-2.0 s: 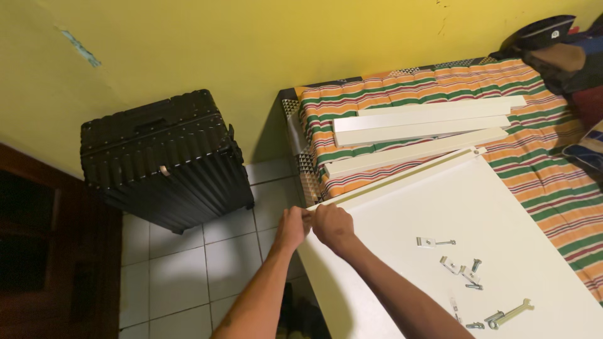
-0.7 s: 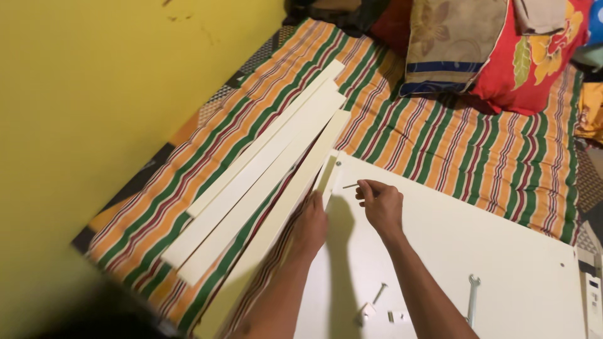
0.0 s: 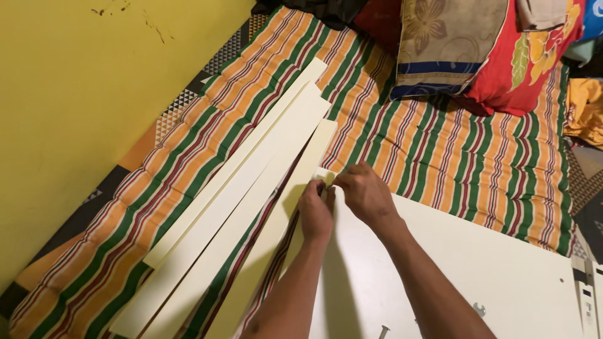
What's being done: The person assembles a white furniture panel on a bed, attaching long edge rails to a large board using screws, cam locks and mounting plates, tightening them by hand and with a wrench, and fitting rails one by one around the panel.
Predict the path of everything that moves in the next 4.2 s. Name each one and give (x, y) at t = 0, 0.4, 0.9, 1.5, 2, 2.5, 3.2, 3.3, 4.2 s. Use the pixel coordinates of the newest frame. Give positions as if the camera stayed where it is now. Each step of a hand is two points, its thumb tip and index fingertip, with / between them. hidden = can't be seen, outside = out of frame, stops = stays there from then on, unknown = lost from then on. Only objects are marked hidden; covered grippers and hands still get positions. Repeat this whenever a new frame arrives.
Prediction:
left hand: (330, 189)/(323, 183) (330, 191)/(331, 187) (330, 193)/(325, 187) (318, 183)/(327, 183) (330, 192)/(325, 184) (332, 194)/(323, 183) (328, 192)/(323, 183) (328, 192)/(324, 183) (327, 197)/(325, 185)
right hand: (339, 180)/(337, 180) (327, 180)/(332, 182) (332, 175)/(343, 192) (327, 178)/(338, 199) (329, 172)/(336, 181) (337, 181)/(334, 173) (326, 185)/(332, 181) (321, 174)/(341, 178) (333, 185)/(337, 185)

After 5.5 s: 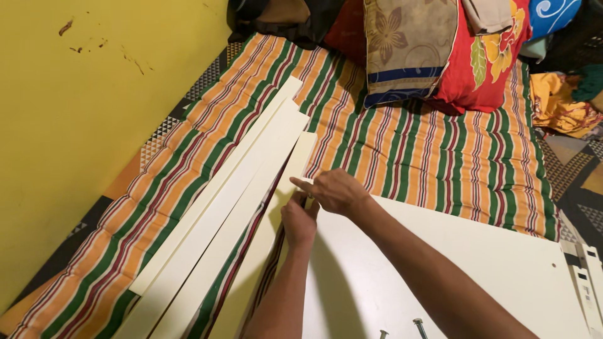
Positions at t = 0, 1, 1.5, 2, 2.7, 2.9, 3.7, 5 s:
right hand: (313, 189)/(297, 177) (323, 178)/(313, 179) (324, 182)/(315, 186) (316, 186)/(317, 191) (314, 196)/(320, 191) (309, 190)/(309, 198) (311, 175)/(321, 173) (316, 183)/(322, 188)

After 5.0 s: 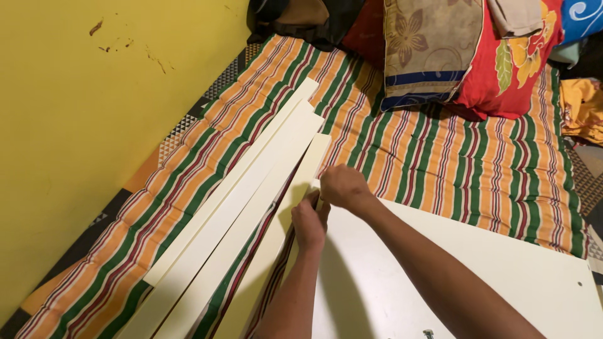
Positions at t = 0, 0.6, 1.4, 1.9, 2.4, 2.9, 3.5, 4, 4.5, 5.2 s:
left hand: (325, 202)/(319, 192) (327, 199)/(323, 190) (328, 196)/(321, 187) (329, 197)/(320, 190) (324, 198)/(323, 187) (326, 199)/(318, 193) (309, 195)/(323, 186) (331, 201)/(326, 191) (309, 189)/(322, 185) (326, 199)/(318, 193)
right hand: (329, 187)/(335, 193) (326, 186)/(320, 193) (326, 190)/(336, 192) (327, 196)/(337, 179) (318, 197)/(325, 198) (327, 193)/(333, 188) (326, 191)/(340, 193) (321, 192)/(339, 178) (320, 183)/(334, 202) (318, 193)/(332, 192)

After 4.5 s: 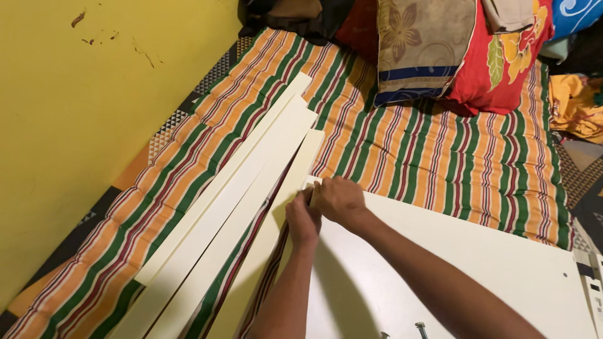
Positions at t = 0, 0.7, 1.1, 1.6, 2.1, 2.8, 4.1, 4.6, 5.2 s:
small metal hex key: hidden hidden hidden hidden hidden (382, 282) (344, 312) stops
left hand: (303, 187)/(316, 183) (319, 197)/(312, 191) (316, 201)/(308, 190) (307, 197)/(310, 190) (305, 253)/(303, 225) (326, 338)/(325, 304) outside outside outside
right hand: (313, 181)/(328, 199) (312, 191)/(326, 190) (324, 179)/(333, 186) (313, 191)/(322, 201) (314, 189)/(329, 207) (397, 295)/(395, 306) outside outside outside

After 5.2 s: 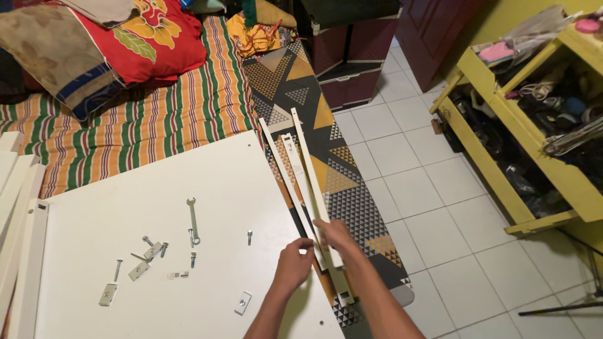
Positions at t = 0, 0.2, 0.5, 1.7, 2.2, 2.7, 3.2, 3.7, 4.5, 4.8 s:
white metal edge rail: (314, 186) (303, 184) (278, 175) (164, 215) (252, 189) (267, 206) (271, 212) (271, 209) (267, 217) (271, 219)
left hand: (313, 247)/(312, 241) (299, 232)/(301, 239) (267, 225)/(273, 236) (139, 238)/(145, 234) (272, 258)/(264, 247) (287, 261)/(285, 243) (283, 226)/(285, 223) (286, 230)/(291, 227) (255, 304)/(269, 292) (231, 283)/(240, 273)
right hand: (316, 221)/(320, 234) (296, 212)/(296, 224) (262, 200)/(265, 220) (182, 247)/(194, 228) (229, 206)/(248, 202) (260, 219)/(269, 211) (286, 233)/(290, 226) (280, 254)/(287, 251) (278, 274)/(292, 259) (275, 279)/(294, 258)

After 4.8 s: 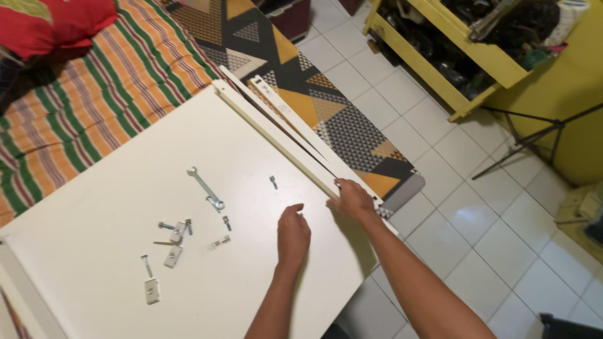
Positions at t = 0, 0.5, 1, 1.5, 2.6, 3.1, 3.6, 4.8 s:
white metal edge rail: (300, 155) (303, 169) (303, 169) (303, 169) (310, 196) (271, 158) (263, 159) (278, 146)
short silver bolt: (212, 203) (212, 203) (219, 205) (226, 206) hidden hidden (302, 186) (323, 180)
left hand: (299, 216)/(300, 206) (235, 239)/(236, 230) (202, 271)/(204, 263) (229, 248)/(231, 243) (335, 232)/(343, 235) (285, 191)/(306, 189) (293, 196)/(296, 182) (315, 183)/(325, 181)
right hand: (329, 202)/(337, 181) (238, 221)/(237, 215) (213, 220)/(204, 214) (220, 214)/(217, 203) (344, 246)/(356, 241) (342, 190)/(329, 174) (301, 180)/(300, 179) (325, 183)/(328, 174)

